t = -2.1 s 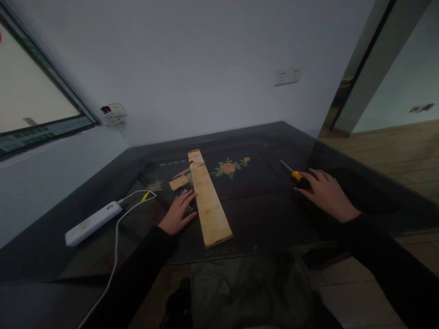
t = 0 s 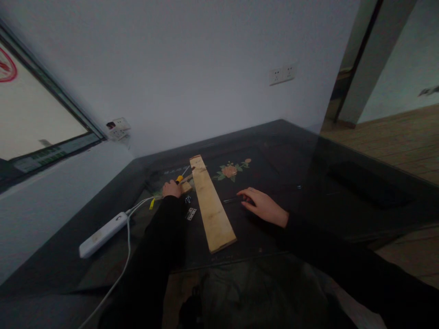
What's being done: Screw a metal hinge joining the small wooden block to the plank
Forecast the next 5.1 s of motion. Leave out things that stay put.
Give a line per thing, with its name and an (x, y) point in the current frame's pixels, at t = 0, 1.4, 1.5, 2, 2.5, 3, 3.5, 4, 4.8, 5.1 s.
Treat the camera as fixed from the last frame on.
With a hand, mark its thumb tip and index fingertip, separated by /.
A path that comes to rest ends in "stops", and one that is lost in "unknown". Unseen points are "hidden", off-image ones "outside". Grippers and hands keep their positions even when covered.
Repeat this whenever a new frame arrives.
left hand: (180, 184)/(175, 185) (174, 188)/(172, 185) (173, 188)/(172, 184) (174, 186)/(174, 182) (176, 185)/(174, 181) (192, 189)/(195, 184) (231, 241)/(235, 224) (232, 228)/(235, 214) (270, 240)/(258, 243) (271, 240)/(259, 242)
right hand: (243, 203)/(237, 197) (243, 205)/(239, 203) (243, 205)/(239, 203) (243, 205)/(239, 204) (243, 205)/(239, 205) (246, 203)/(241, 201) (245, 205)/(240, 204) (245, 205)/(241, 203) (246, 213)/(256, 215) (245, 215)/(255, 217)

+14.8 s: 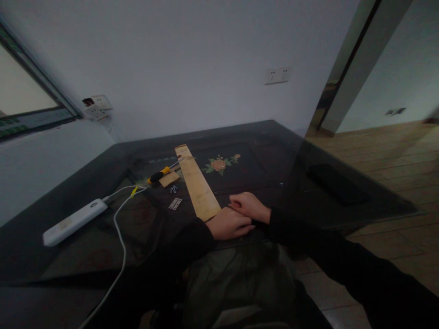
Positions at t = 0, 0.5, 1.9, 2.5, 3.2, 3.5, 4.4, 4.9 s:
left hand: (253, 228)/(242, 229) (252, 228)/(242, 230) (252, 228)/(242, 230) (177, 163)/(179, 161) (159, 178)/(159, 171) (155, 179)/(155, 173) (162, 172)/(160, 165) (199, 164)/(187, 156)
right hand: (231, 206)/(240, 207) (231, 206)/(239, 207) (231, 206)/(239, 208) (224, 197)/(221, 192) (183, 191)/(185, 180) (185, 191)/(186, 179) (185, 193)/(189, 180) (211, 234)/(199, 213)

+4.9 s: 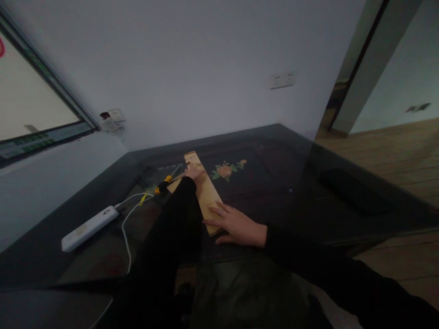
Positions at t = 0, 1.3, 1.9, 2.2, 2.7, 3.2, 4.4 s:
yellow and black screwdriver: (169, 178) (169, 178) (169, 178) (169, 178) (169, 178) (169, 178) (224, 168)
long wooden plank: (204, 187) (251, 183) (249, 184) (249, 185) (246, 185) stops
left hand: (204, 171)/(193, 164) (256, 170)/(245, 158) (250, 164)/(239, 156) (234, 170)/(232, 164) (240, 173)/(237, 166) (221, 170)/(217, 160) (222, 176)/(222, 172)
right hand: (216, 244)/(204, 222) (256, 236)/(248, 220) (261, 228)/(251, 212) (256, 168)/(252, 160) (246, 174)/(244, 168) (245, 175)/(244, 169) (240, 173)/(238, 171)

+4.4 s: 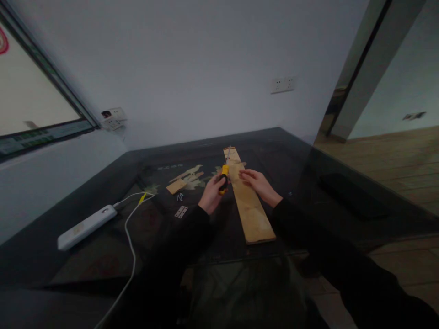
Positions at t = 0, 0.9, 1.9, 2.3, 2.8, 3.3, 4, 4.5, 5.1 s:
yellow and black screwdriver: (225, 170) (266, 161) (266, 180) (265, 181) (264, 182) (266, 182) (264, 180) stops
long wooden plank: (244, 189) (244, 189) (247, 194) (248, 199) stops
small wooden block: (176, 186) (176, 186) (176, 186) (176, 186) hidden hidden (220, 177) stops
left hand: (223, 178)/(223, 173) (240, 193)/(244, 186) (264, 197)/(259, 193) (269, 202)/(260, 195) (189, 181)/(185, 178) unknown
right hand: (241, 175)/(239, 173) (258, 164)/(260, 156) (264, 183)/(264, 179) (264, 186)/(264, 181) (262, 185)/(263, 180) (264, 177)/(266, 175) (262, 177)/(263, 175) (261, 176)/(261, 174) (258, 176)/(256, 176)

